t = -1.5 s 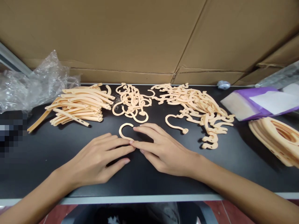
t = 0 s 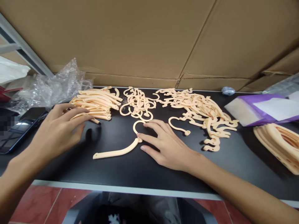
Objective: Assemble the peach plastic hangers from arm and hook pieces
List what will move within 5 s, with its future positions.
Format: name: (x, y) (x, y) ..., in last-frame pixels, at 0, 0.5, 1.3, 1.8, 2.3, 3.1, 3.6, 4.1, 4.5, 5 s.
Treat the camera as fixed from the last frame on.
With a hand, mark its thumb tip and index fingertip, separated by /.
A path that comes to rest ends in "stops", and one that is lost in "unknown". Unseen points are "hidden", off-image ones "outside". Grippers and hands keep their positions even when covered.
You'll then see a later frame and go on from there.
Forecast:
peach plastic hanger (hook with arm): (136, 141) (136, 141) (136, 141) (136, 141) (139, 138) (138, 130) (138, 130) (139, 137) (140, 139) (140, 139)
peach plastic hanger arm: (90, 118) (91, 119) (154, 113) (156, 120) (166, 122) (172, 111) (174, 118) (172, 121) (172, 128) (172, 128)
left hand: (85, 122)/(93, 117) (89, 117)/(92, 117) (141, 121)/(132, 120) (144, 136)/(144, 137) (139, 141)/(129, 138) (140, 132)/(136, 132) (139, 133)/(139, 133) (141, 136)/(141, 138) (142, 136)/(142, 141) (141, 138)/(143, 140)
right hand: (144, 146)/(138, 137) (144, 146)/(138, 137) (154, 124)/(152, 119) (159, 116)/(158, 119) (164, 116)/(163, 104) (171, 110)/(163, 115) (161, 115)/(157, 123) (157, 121)/(154, 126) (154, 130)/(152, 133) (154, 131)/(150, 133)

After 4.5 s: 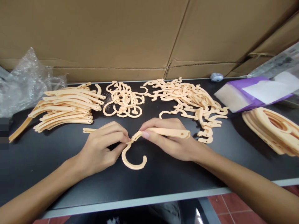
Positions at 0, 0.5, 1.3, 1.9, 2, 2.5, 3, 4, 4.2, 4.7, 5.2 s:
peach plastic hanger (hook with arm): (129, 143) (129, 143) (129, 141) (128, 140) (126, 138) (124, 130) (118, 122) (126, 119) stops
peach plastic hanger arm: (161, 131) (161, 133) (159, 127) (158, 126) (160, 129) (153, 120) (142, 132) (145, 130) (142, 130) stops
left hand: (130, 141)/(131, 147) (129, 142)/(131, 145) (128, 141)/(129, 143) (128, 139)/(125, 143) (128, 137)/(124, 142) (126, 133)/(123, 132) (120, 127)/(116, 121) (117, 130)/(126, 127) (116, 130)/(124, 128) (116, 129)/(123, 128) (119, 130)/(124, 129)
right hand: (142, 133)/(140, 136) (142, 135)/(138, 137) (143, 128)/(139, 134) (143, 124)/(142, 135) (142, 124)/(142, 138) (152, 108)/(149, 113) (143, 137)/(141, 133) (146, 132)/(141, 132) (145, 132)/(139, 131) (145, 131)/(140, 130) (144, 129)/(142, 129)

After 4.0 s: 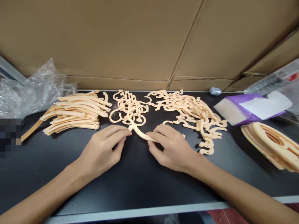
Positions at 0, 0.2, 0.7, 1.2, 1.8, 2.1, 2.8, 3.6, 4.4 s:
left hand: (124, 137)/(132, 134) (122, 137)/(131, 135) (123, 135)/(130, 136) (125, 137)/(130, 137) (123, 135)/(128, 134) (123, 136)/(128, 134) (136, 163)/(140, 162) (134, 168)/(144, 157) (137, 184)/(145, 157)
right hand: (151, 140)/(145, 140) (150, 140)/(144, 139) (150, 139)/(144, 138) (149, 137)/(147, 137) (148, 137)/(146, 138) (158, 125)/(155, 129) (144, 153)/(144, 157) (152, 183)/(145, 160) (181, 121)/(181, 121)

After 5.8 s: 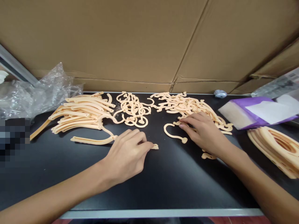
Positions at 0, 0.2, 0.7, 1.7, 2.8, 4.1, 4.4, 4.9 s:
peach plastic hanger (hook with arm): (114, 138) (112, 142) (114, 142) (112, 140) (113, 140) (113, 140) (119, 130) (122, 81)
peach plastic hanger arm: (140, 145) (139, 146) (139, 146) (139, 143) (138, 143) (138, 142) (142, 131) (149, 107)
small notched peach hanger end piece: (178, 123) (183, 119) (183, 118) (162, 139) (159, 145) (159, 145) (169, 131) (187, 125)
left hand: (146, 146)/(152, 148) (146, 146)/(152, 150) (145, 146)/(150, 150) (149, 144)/(149, 147) (149, 143)/(150, 146) (149, 144)/(150, 146) (145, 144)/(157, 134) (146, 134)/(147, 122)
right hand: (180, 124)/(178, 123) (184, 121)/(180, 123) (183, 121)/(182, 121) (163, 140)/(159, 142) (160, 143)/(161, 150) (164, 142)/(168, 150) (173, 130)/(170, 135) (183, 120)/(178, 128)

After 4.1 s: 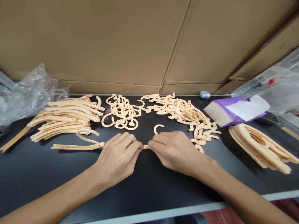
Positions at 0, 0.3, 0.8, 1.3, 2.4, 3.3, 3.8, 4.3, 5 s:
peach plastic hanger (hook with arm): (102, 145) (108, 135) (109, 85) (86, 96) (175, 108) (143, 136) (128, 122) (111, 136) (107, 142)
peach plastic hanger arm: (128, 146) (132, 135) (136, 111) (114, 123) (141, 120) (127, 147) (104, 141) (82, 161) (82, 144)
small notched peach hanger end piece: (149, 147) (158, 133) (173, 126) (146, 148) (60, 123) (52, 166) (63, 154) (29, 175) (42, 143)
left hand: (139, 147)/(140, 149) (135, 147)/(146, 137) (135, 138)/(136, 125) (136, 138)/(141, 144) (123, 120)/(133, 152) (131, 146)/(142, 140) (125, 133)/(135, 123) (134, 150)/(147, 145) (127, 151)/(139, 149)
right hand: (154, 144)/(158, 152) (161, 132)/(159, 137) (169, 122)/(165, 130) (153, 158)/(139, 145) (170, 116)/(177, 130) (153, 144)/(149, 150) (152, 133)/(152, 140) (146, 146)/(140, 152) (179, 115)/(178, 118)

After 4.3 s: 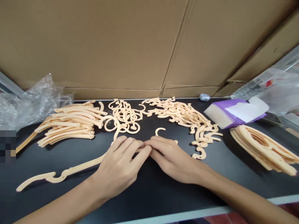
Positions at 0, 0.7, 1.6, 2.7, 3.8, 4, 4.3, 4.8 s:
peach plastic hanger (hook with arm): (114, 140) (111, 147) (107, 155) (105, 150) (105, 149) (105, 149) (105, 148) (110, 132)
peach plastic hanger arm: (88, 165) (87, 149) (77, 165) (78, 157) (79, 156) (79, 157) (80, 157) (87, 146)
small notched peach hanger end piece: (40, 178) (51, 148) (29, 175) (37, 161) (35, 160) (36, 160) (35, 159) (50, 154)
small notched peach hanger end piece: hidden (181, 119) (189, 116) (155, 144) (153, 145) (154, 146) (153, 145) (161, 135)
left hand: (137, 154)/(149, 149) (130, 155)/(141, 153) (137, 154)/(141, 157) (137, 151)/(137, 155) (135, 150)/(136, 155) (135, 150)/(137, 155) (136, 150)/(137, 154) (137, 149)/(144, 145)
right hand: (149, 150)/(142, 156) (179, 118)/(179, 121) (181, 116)/(182, 118) (154, 143)/(154, 147) (154, 145)/(154, 147) (154, 146)/(155, 148) (154, 145)/(153, 147) (160, 133)/(159, 134)

